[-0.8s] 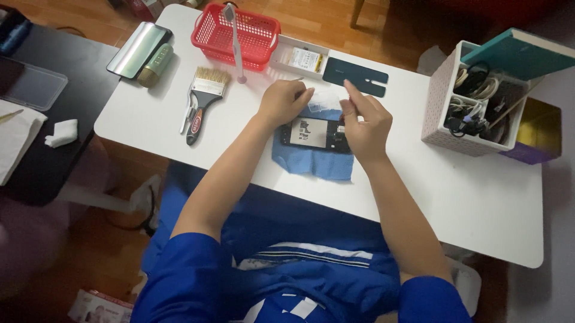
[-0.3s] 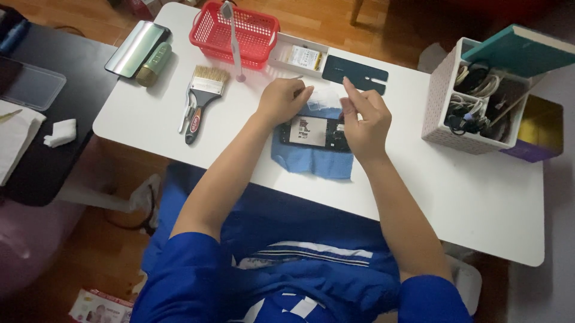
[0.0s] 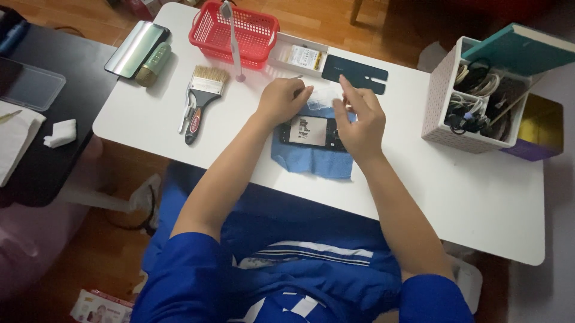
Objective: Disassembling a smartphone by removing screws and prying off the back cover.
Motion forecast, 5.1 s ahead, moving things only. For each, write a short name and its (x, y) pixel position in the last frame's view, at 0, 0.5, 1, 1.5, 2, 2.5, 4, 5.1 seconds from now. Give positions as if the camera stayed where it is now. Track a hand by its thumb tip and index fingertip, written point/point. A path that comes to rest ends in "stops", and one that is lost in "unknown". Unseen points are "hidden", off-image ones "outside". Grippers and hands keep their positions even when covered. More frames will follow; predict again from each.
small red screwdriver: (344, 101) (344, 103) (343, 111) stops

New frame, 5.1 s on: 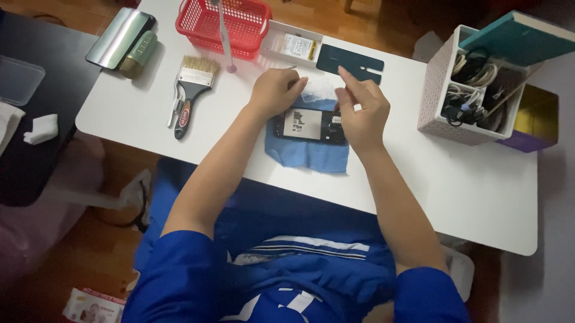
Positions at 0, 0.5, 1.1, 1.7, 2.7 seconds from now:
right hand: (341, 87)/(342, 69) (345, 88)/(349, 65) (350, 85)/(353, 64) (350, 86)/(350, 66) (340, 88)/(341, 74)

